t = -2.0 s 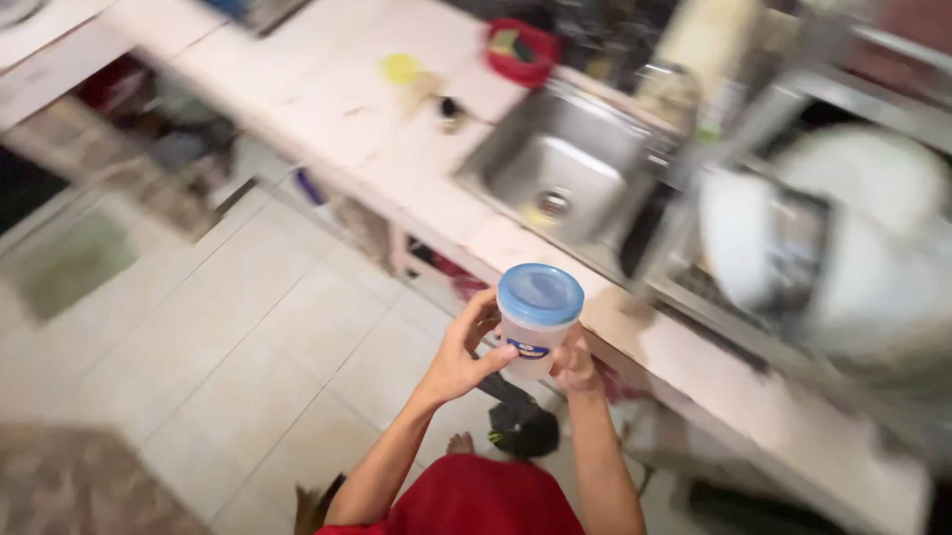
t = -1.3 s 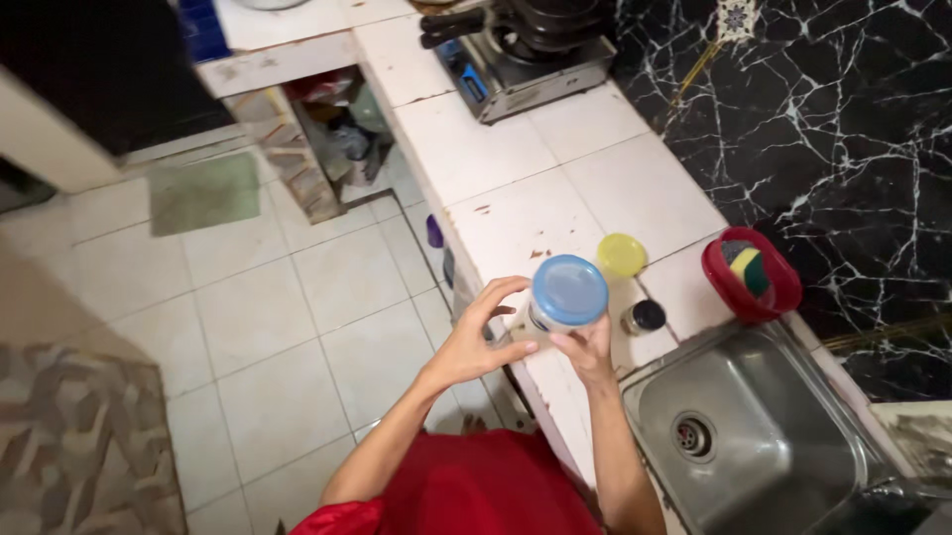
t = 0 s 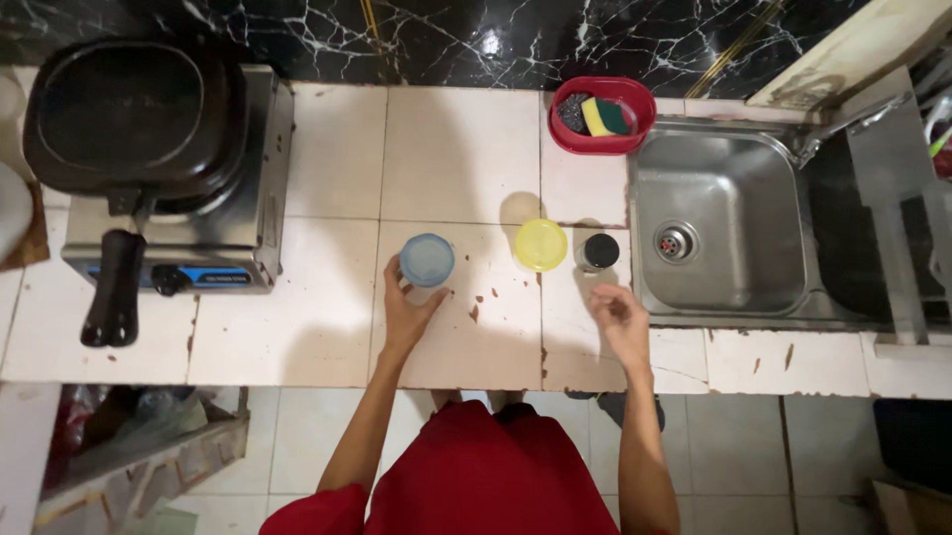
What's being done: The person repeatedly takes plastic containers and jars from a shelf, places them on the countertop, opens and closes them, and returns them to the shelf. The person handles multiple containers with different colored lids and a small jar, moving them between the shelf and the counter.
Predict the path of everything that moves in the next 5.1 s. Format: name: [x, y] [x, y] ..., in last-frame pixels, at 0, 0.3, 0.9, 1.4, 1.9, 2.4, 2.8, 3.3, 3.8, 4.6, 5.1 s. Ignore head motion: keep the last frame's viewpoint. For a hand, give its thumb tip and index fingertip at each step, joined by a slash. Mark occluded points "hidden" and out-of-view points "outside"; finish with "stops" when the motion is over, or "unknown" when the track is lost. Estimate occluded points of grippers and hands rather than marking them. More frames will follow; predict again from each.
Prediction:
blue plastic lid: [427, 259] [461, 245] [594, 347] [594, 299] [492, 166] [488, 182] [498, 179] stops
clear plastic container with blue label: [422, 284] [463, 268] [596, 377] [580, 345] [567, 319] [598, 337] [601, 330] stops
yellow plastic lid: [540, 244] [540, 244] [540, 244] [540, 244] [540, 244] [540, 244] [603, 227] [602, 318] [458, 230] [419, 211] [444, 197]
plain clear plastic container: hidden hidden hidden hidden hidden hidden hidden [576, 347] [497, 293] [483, 300] [483, 300]
small black jar lid: [601, 250] [601, 250] [601, 250] [601, 250] [601, 250] [601, 250] [601, 250] [601, 250] [601, 250] [601, 250] [684, 251]
small glass jar: [593, 263] [593, 263] [593, 263] [593, 263] [593, 263] [593, 263] [593, 263] [593, 263] [593, 263] [593, 263] [654, 263]
left hand: [447, 289]/[400, 253] [482, 278]/[438, 227] [601, 363]/[614, 329] [611, 324]/[618, 292] [517, 173]/[489, 148] [503, 204]/[486, 168] [583, 271]/[600, 231] [599, 336]/[616, 302] [476, 247]/[466, 202] [435, 223]/[407, 188] [632, 252]/[639, 217]
right hand: [595, 304]/[596, 290] [618, 287]/[618, 274] [597, 374]/[564, 330] [566, 327]/[577, 282] [553, 341]/[578, 291] [580, 354]/[603, 309] [646, 342]/[663, 294] [586, 358]/[552, 292] [478, 325]/[497, 264] [530, 352]/[554, 305] [630, 262]/[650, 233]

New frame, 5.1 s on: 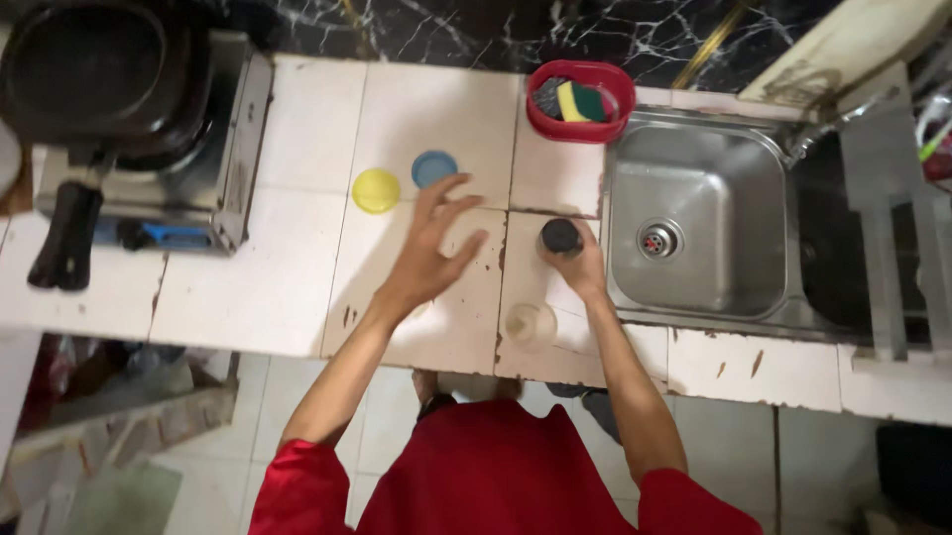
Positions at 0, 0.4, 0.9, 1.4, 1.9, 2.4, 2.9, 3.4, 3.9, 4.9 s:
clear plastic container with blue label: [528, 324] [528, 324] [528, 324] [528, 324] [528, 324] [528, 324] [528, 324] [453, 284] [298, 267] [247, 250]
plain clear plastic container: [403, 296] [403, 296] [403, 296] [403, 296] [403, 296] [403, 296] [403, 296] [403, 296] [389, 287] [354, 267]
small black jar lid: [559, 235] [565, 333] [436, 336] [222, 206] [243, 199] [150, 170] stops
small glass jar: [556, 250] [506, 264] [422, 288] [300, 324] [233, 265] [51, 164] [51, 164] [51, 164] [51, 164] [372, 272]
left hand: [483, 238]/[483, 202] [575, 404]/[580, 326] [475, 362]/[459, 315] [307, 230]/[277, 198] [326, 231]/[301, 191] [318, 246]/[298, 204] [276, 269]/[271, 238] [268, 268]/[255, 237] [291, 293]/[263, 240] [334, 303]/[346, 242]
right hand: [539, 251]/[561, 220] [570, 369]/[536, 319] [447, 376]/[452, 327] [404, 353]/[434, 323] [392, 323]/[429, 292] [394, 326]/[425, 281] [444, 321]/[456, 302] [408, 301]/[437, 241] [248, 305]/[262, 211] [395, 298]/[416, 253]

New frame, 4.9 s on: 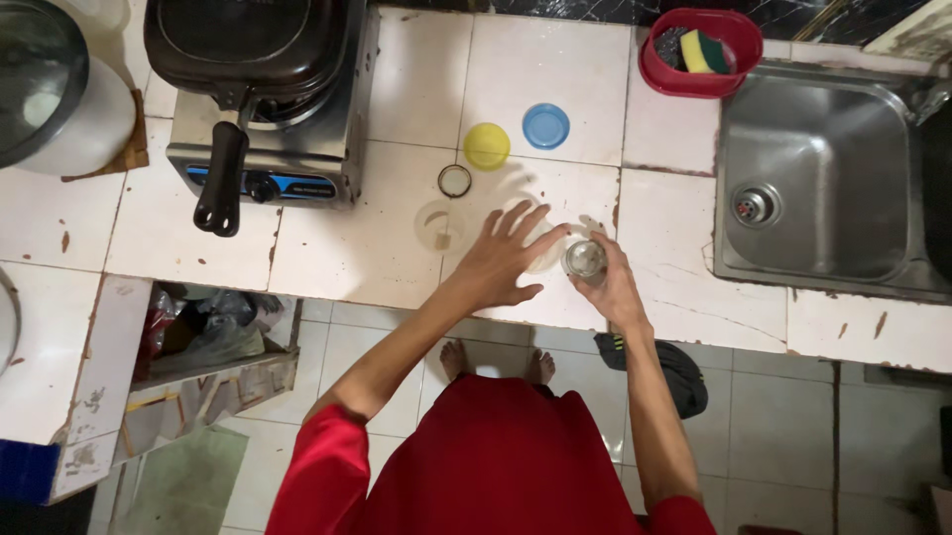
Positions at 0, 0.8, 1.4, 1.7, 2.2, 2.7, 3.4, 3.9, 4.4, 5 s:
blue plastic lid: [546, 126] [546, 126] [515, 119] [497, 121] [411, 290] [66, 370] [39, 385] [247, 275] [309, 264] [309, 264]
clear plastic container with blue label: [440, 226] [440, 226] [440, 226] [440, 226] [440, 226] [411, 328] [376, 324] [381, 270] hidden hidden
plain clear plastic container: [535, 250] [501, 243] [501, 243] [501, 243] [501, 243] [501, 243] [501, 243] [501, 243] [501, 243] [508, 254]
left hand: [534, 288]/[560, 229] [480, 272]/[472, 221] [466, 231]/[459, 193] [475, 235]/[469, 200] [437, 287]/[385, 214] [393, 322]/[431, 292] [390, 324]/[395, 283] [337, 274]/[308, 219] [484, 186]/[496, 138] [507, 191]/[507, 127]
right hand: [572, 279]/[594, 234] [580, 224]/[608, 165] [510, 162]/[510, 112] [508, 161]/[521, 137] [574, 259]/[521, 240] [397, 325]/[380, 281] [378, 311]/[345, 279] [368, 276]/[371, 224] [470, 287]/[482, 234] [486, 281]/[521, 221]

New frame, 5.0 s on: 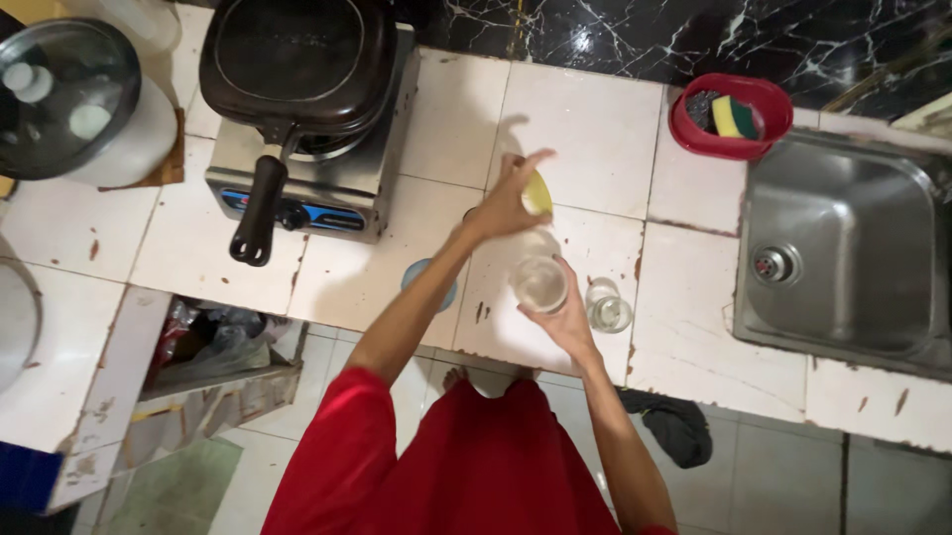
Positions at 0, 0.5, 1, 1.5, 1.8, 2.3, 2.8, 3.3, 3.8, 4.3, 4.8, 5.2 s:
yellow plastic lid: [535, 193] [530, 280] [521, 316] [516, 276] [424, 284] stops
plain clear plastic container: [540, 285] [531, 301] [521, 331] [512, 297] hidden hidden hidden hidden hidden hidden hidden hidden
small black jar lid: [472, 210] [472, 210] [472, 210] [472, 210] [472, 210] [508, 230] [627, 279] [601, 319] [628, 341] [611, 344] [566, 329] [524, 316]
small glass jar: [608, 312] [608, 312] [608, 312] [608, 312] [608, 312] [574, 306] [542, 300] [587, 340] [604, 357] [594, 361] [554, 344] [523, 331]
left hand: [545, 225]/[550, 163] [545, 315]/[543, 246] [533, 356]/[550, 302] [480, 323]/[487, 278] [446, 327]/[450, 280] [454, 320]/[446, 270] [545, 323]/[540, 275] [571, 327]/[599, 326] [607, 368]/[622, 341] [611, 381]/[609, 365] [575, 366]/[548, 305] [439, 367]/[425, 332]
right hand: [517, 310]/[556, 254] [513, 297]/[550, 253] [510, 349]/[511, 300] [502, 314]/[531, 260] [533, 243]/[535, 212] [500, 250]/[497, 214] [646, 267]/[622, 259] [615, 320]/[582, 307] [629, 349]/[595, 331] [603, 346]/[583, 334] [550, 354]/[557, 301] [506, 330]/[527, 295]

